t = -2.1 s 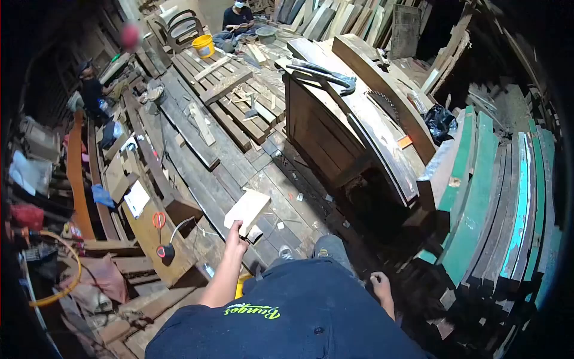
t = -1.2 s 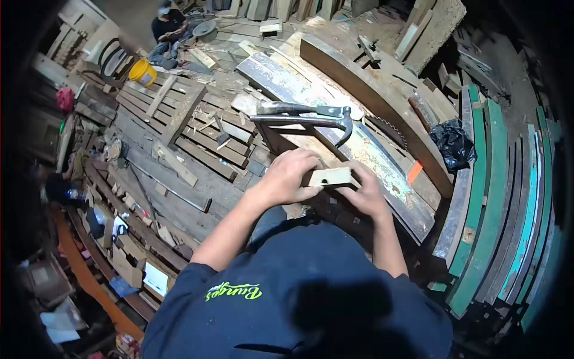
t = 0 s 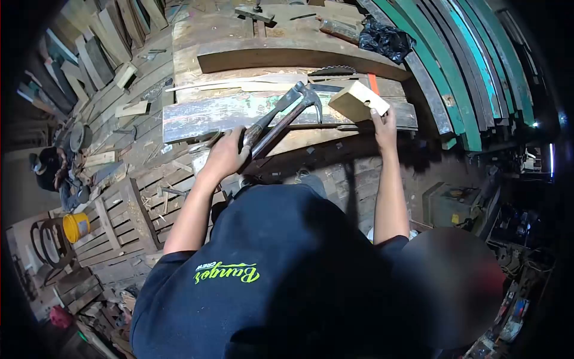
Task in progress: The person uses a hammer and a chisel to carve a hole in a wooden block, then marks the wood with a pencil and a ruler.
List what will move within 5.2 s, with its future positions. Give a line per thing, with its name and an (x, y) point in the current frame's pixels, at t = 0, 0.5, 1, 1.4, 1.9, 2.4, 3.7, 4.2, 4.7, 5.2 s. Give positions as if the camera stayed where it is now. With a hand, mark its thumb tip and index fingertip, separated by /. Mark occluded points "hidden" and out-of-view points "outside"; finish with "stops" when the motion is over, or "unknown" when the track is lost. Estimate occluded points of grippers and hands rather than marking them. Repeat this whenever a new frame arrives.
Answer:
wooden-handled chisel: (267, 119) (257, 104) (267, 65) (324, 14) (428, 41) (414, 43) (416, 46) (419, 52) (421, 49) (424, 49)
left hand: (247, 148)/(240, 126) (227, 121)/(231, 103) (273, 51)/(256, 40) outside (464, 32)/(453, 33) (443, 35)/(433, 32) (444, 39)/(436, 28) (450, 52)/(443, 37) (452, 61)/(444, 55) (454, 62)/(449, 63)
right hand: (371, 108)/(377, 98) (375, 100)/(372, 94) (377, 100)/(373, 94) (375, 100)/(372, 89) (366, 97)/(363, 85) (368, 94)/(366, 87) (369, 101)/(367, 89) (369, 97)/(364, 86) (364, 97)/(363, 86) (372, 96)/(366, 91)

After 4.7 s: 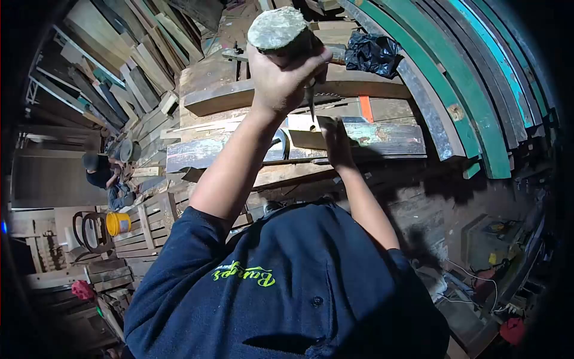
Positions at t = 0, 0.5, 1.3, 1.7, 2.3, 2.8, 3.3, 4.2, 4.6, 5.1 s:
pale wooden block with a hole: (309, 132) (309, 133) (316, 113) (301, 111) (327, 137) (336, 133) (343, 130) (343, 130) (348, 134) (327, 137)
wooden-handled chisel: (296, 58) (310, 54) (299, 67) (221, 102) (230, 110) (269, 117) (310, 111) (314, 113) (338, 117) (340, 112)
steel claw hammer: (279, 140) (279, 140) (279, 140) (279, 140) (279, 140) (279, 140) (279, 140) (279, 140) (279, 140) (258, 153)
left hand: (327, 52)/(316, 50) (341, 49)/(337, 56) (325, 63)/(311, 53) (214, 76)/(208, 82) (218, 88)/(213, 89) (290, 111)/(280, 103) (332, 112)/(320, 99) (337, 115)/(325, 101) (354, 127)/(345, 99) (246, 176)/(236, 162)
right hand: (321, 128)/(331, 114) (325, 125)/(325, 120) (311, 126)/(319, 99) (287, 136)/(316, 106) (328, 158)/(328, 125) (332, 150)/(330, 127) (332, 150)/(331, 126) (331, 150)/(331, 126) (328, 145)/(332, 111) (320, 119)/(324, 103)

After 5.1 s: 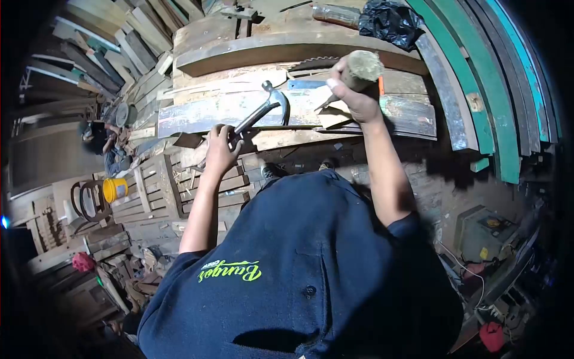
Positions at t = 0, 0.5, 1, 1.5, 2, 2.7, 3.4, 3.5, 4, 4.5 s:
wooden-handled chisel: (352, 81) (352, 81) (356, 82) (353, 86) (343, 84) (332, 76) (339, 79) stops
steel claw hammer: (256, 117) (260, 119) (223, 108) (131, 106) (190, 62) (251, 67) (291, 83) (249, 63) (230, 73) (290, 100)
left hand: (241, 142)/(231, 127) (251, 143)/(243, 145) (231, 140)/(232, 156) (173, 150)/(195, 134) (230, 126)/(244, 121) (277, 151)/(272, 160) (282, 133)/(283, 158) (253, 136)/(271, 162) (252, 164)/(270, 167) (296, 153)/(302, 159)
right hand: (327, 87)/(334, 69) (329, 78)/(340, 73) (332, 77)/(343, 69) (329, 84)/(340, 73) (314, 84)/(320, 81) (311, 82)/(313, 75) (314, 87)/(318, 79) (314, 82)/(319, 79) stops

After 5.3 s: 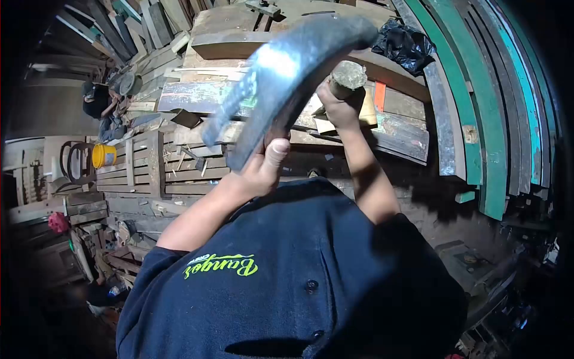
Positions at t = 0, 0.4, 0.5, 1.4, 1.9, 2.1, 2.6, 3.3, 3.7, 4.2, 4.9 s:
pale wooden block with a hole: (361, 112) (361, 112) (361, 112) (361, 112) (361, 112) (361, 112) (361, 112) (334, 100) (343, 102) (351, 92) (357, 102)
wooden-handled chisel: (343, 84) (345, 85) (344, 87) (344, 85) (344, 85) (343, 87) (343, 94) (341, 100) (336, 89) (318, 105) (314, 93)
steel claw hammer: (291, 90) (294, 91) (310, 103) (309, 59) (275, 81) (259, 100) (257, 116) (274, 89) stops
left hand: (285, 140)/(289, 115) (287, 139)/(295, 120) (299, 133)/(294, 141) (291, 114)/(288, 138) (265, 116)/(266, 139) (253, 118)/(247, 130) (246, 130)/(233, 129) (332, 96)/(330, 75) (343, 96)/(346, 76) (347, 97)/(348, 77) (354, 104)/(366, 89)
right hand: (318, 83)/(323, 86) (320, 83)/(326, 84) (318, 80)/(326, 77) (319, 85)/(324, 83) (318, 85)/(325, 88) (319, 85)/(326, 91) (330, 101)/(335, 81) (329, 94)/(340, 81) (321, 88)/(331, 76) (295, 110)/(300, 92) (290, 108)/(303, 77)

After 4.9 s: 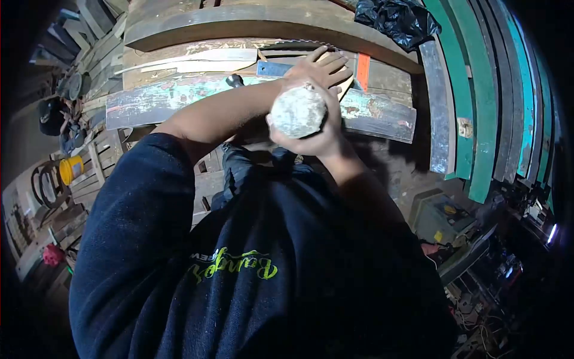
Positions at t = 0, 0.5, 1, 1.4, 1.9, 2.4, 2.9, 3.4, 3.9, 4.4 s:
pale wooden block with a hole: (341, 86) (330, 100) (333, 92) (326, 102) (325, 101) (325, 100) (324, 100) (327, 98) (316, 98) (317, 86)
wooden-handled chisel: (299, 113) (234, 100) (343, 133) (370, 153) (341, 151) (374, 137) (387, 151) (384, 141) (427, 227) (427, 245)
left hand: (337, 88)/(351, 71) (339, 88)/(353, 69) (340, 88)/(353, 70) (340, 89)/(354, 70) (341, 89)/(355, 70) (344, 89)/(355, 70) (343, 91)/(356, 71) (342, 90)/(354, 70) (342, 88)/(351, 66) (184, 108)/(181, 104)
right hand: (267, 136)/(281, 90) (221, 99)/(233, 80) (311, 136)/(324, 113) (344, 162)/(359, 141) (309, 187)/(328, 148) (392, 185)/(382, 159) (402, 194)/(391, 152) (403, 155)/(389, 141) (446, 260)/(442, 243) (440, 272)/(443, 252)

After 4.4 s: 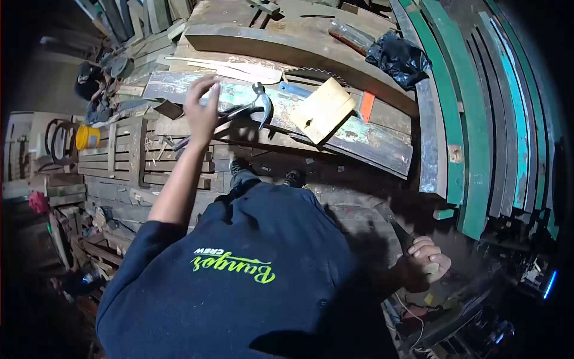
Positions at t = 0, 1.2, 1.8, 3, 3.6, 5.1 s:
wooden-handled chisel: (414, 249) (330, 284) (375, 258) (421, 171) (388, 172) (367, 128)
black rubber strip: hidden hidden hidden (304, 153) (314, 147) (299, 156)
left hand: (217, 86)/(216, 84) (233, 237)/(234, 242) (238, 234)/(238, 239) (306, 150)/(313, 155) (304, 140)/(302, 142) (293, 133)/(304, 113)
right hand: (430, 280)/(433, 257) (338, 308)/(353, 277) (407, 275)/(402, 250) (470, 181)/(454, 159) (438, 183)/(426, 163) (448, 167)/(422, 115)

